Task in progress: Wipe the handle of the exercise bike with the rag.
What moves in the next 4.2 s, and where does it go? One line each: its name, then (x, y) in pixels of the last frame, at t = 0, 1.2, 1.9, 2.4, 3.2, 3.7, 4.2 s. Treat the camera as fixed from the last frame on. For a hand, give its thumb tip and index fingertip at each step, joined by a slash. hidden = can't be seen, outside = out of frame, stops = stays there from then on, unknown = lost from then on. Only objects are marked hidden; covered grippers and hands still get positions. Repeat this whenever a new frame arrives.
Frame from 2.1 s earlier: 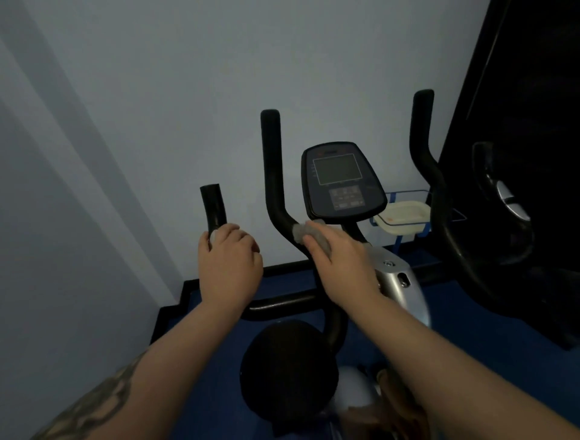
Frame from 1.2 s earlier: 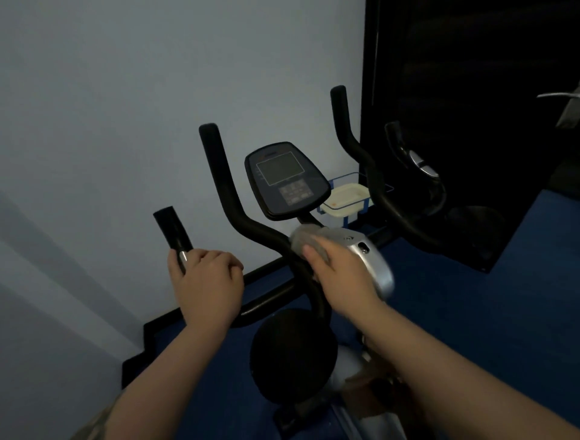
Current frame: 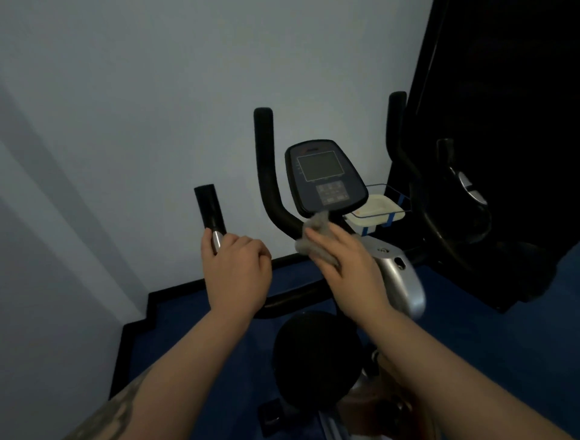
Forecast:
gray rag: (315, 238) (368, 262) (383, 239) (359, 240) (387, 239) (355, 240) (349, 235)
left hand: (257, 253)/(265, 263) (272, 263)/(275, 267) (285, 260)/(288, 260) (318, 248)/(320, 234) (323, 248)/(319, 235) (326, 246)/(322, 232) (303, 238)/(297, 208)
right hand: (311, 254)/(305, 228) (361, 275)/(348, 256) (374, 250)/(365, 251) (357, 243)/(349, 246) (384, 251)/(380, 235) (359, 237)/(353, 245) (349, 241)/(342, 238)

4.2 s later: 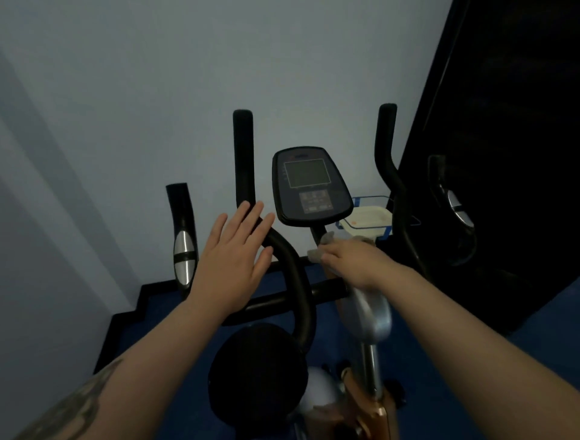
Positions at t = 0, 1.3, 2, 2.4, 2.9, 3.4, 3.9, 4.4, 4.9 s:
gray rag: (324, 247) (334, 250) (264, 229) (259, 229) (257, 223) (242, 201) (272, 234) (256, 279) (222, 312)
left hand: (269, 246)/(268, 214) (269, 248)/(267, 218) (201, 265)/(205, 238) (201, 261)/(204, 234) (201, 264)/(214, 246) (200, 265)/(217, 251) (199, 263)/(216, 252) (189, 257)/(200, 233) (191, 258)/(201, 234)
right hand: (322, 252)/(319, 248) (314, 268)/(306, 274) (260, 246)/(257, 218) (257, 241)/(258, 205) (257, 233)/(255, 205) (240, 218)/(228, 196) (278, 254)/(260, 232) (257, 308)/(241, 287) (212, 305)/(203, 293)

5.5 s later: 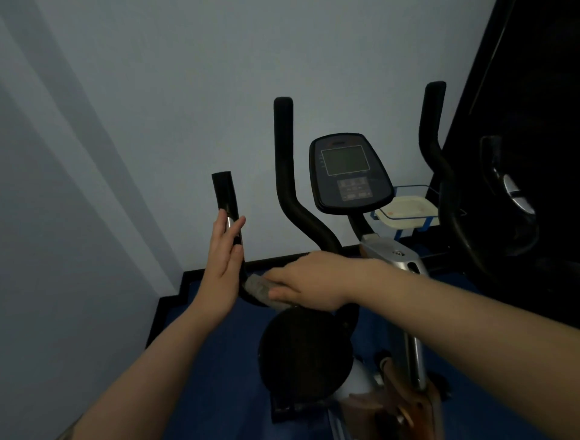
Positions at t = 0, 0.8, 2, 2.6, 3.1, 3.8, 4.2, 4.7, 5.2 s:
gray rag: (262, 289) (253, 287) (234, 224) (235, 214) (240, 242) (225, 209) (217, 179) (246, 275) (277, 304)
left hand: (240, 245)/(245, 216) (234, 232)/(226, 209) (183, 226)/(207, 215) (196, 233)/(218, 218) (243, 282)/(220, 234) (254, 292)/(218, 234) (252, 292)/(216, 236) (212, 243)/(229, 237) (271, 247)/(267, 266)
right hand: (268, 293)/(278, 288) (234, 272)/(244, 279) (223, 216)/(244, 215) (220, 214)/(240, 218) (221, 244)/(240, 246) (220, 189)/(238, 194) (208, 184)/(223, 157) (230, 272)/(243, 261) (261, 279)/(265, 281)

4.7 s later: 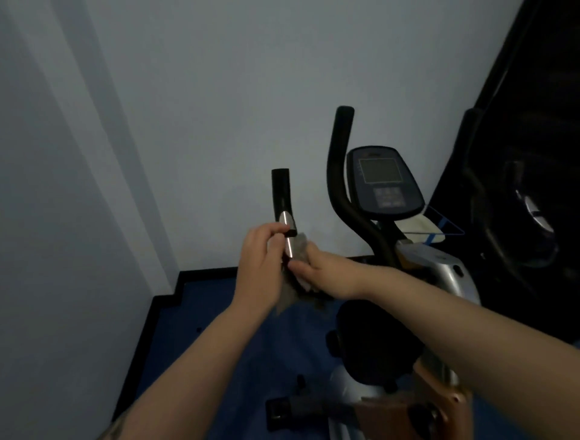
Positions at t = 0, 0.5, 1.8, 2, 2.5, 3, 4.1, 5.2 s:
gray rag: (297, 268) (327, 297) (384, 235) (392, 247) (433, 241) (402, 237) (361, 182) (370, 162)
left hand: (277, 233)/(292, 229) (330, 241)/(316, 261) (359, 251)/(349, 270) (359, 253)/(346, 273) (358, 254)/(345, 273) (358, 205)/(366, 206) (378, 200)/(361, 219) (374, 202)/(358, 220)
right hand: (286, 263)/(291, 255) (316, 272)/(313, 276) (377, 244)/(382, 221) (385, 267)/(395, 229) (442, 255)/(442, 219) (400, 242)/(399, 242) (364, 197)/(352, 176) (363, 177)/(363, 153)

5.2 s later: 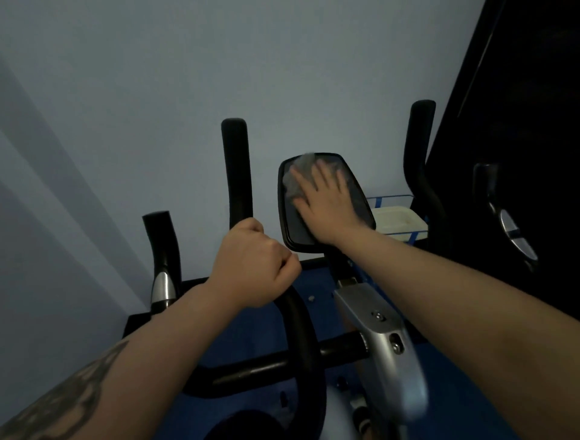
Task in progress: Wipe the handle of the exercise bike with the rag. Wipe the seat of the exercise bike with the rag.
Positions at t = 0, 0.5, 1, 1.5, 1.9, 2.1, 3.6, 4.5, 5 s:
gray rag: (306, 177) (317, 203) (292, 196) (337, 251) (364, 330) (359, 301) (296, 344) (266, 287) (248, 261)
left hand: (288, 246)/(267, 272) (289, 245)/(269, 273) (287, 245)/(271, 271) (293, 244)/(270, 275) (262, 306)/(270, 264) (243, 312)/(242, 318) (247, 315)/(235, 352) (190, 298)/(202, 254) (178, 294)/(188, 242)
right hand: (298, 196)/(297, 165) (308, 225)/(311, 189) (293, 217)/(283, 186) (322, 247)/(321, 263) (357, 362)/(340, 317) (367, 314)/(358, 293) (293, 371)/(288, 324) (264, 289)/(265, 242) (244, 283)/(239, 232)

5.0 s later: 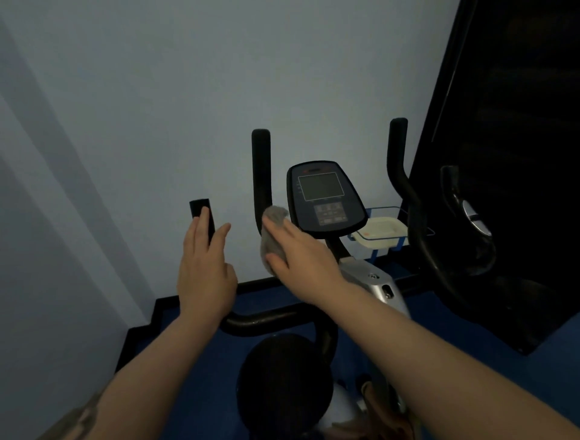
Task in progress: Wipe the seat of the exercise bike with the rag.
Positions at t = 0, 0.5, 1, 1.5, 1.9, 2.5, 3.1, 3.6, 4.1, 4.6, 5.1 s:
gray rag: (273, 234) (206, 298) outside outside outside hidden hidden hidden hidden hidden hidden
left hand: (215, 263)/(224, 222) (208, 312)/(209, 269) outside outside outside unknown
right hand: (270, 251)/(265, 212) (204, 273)/(182, 250) outside outside outside unknown

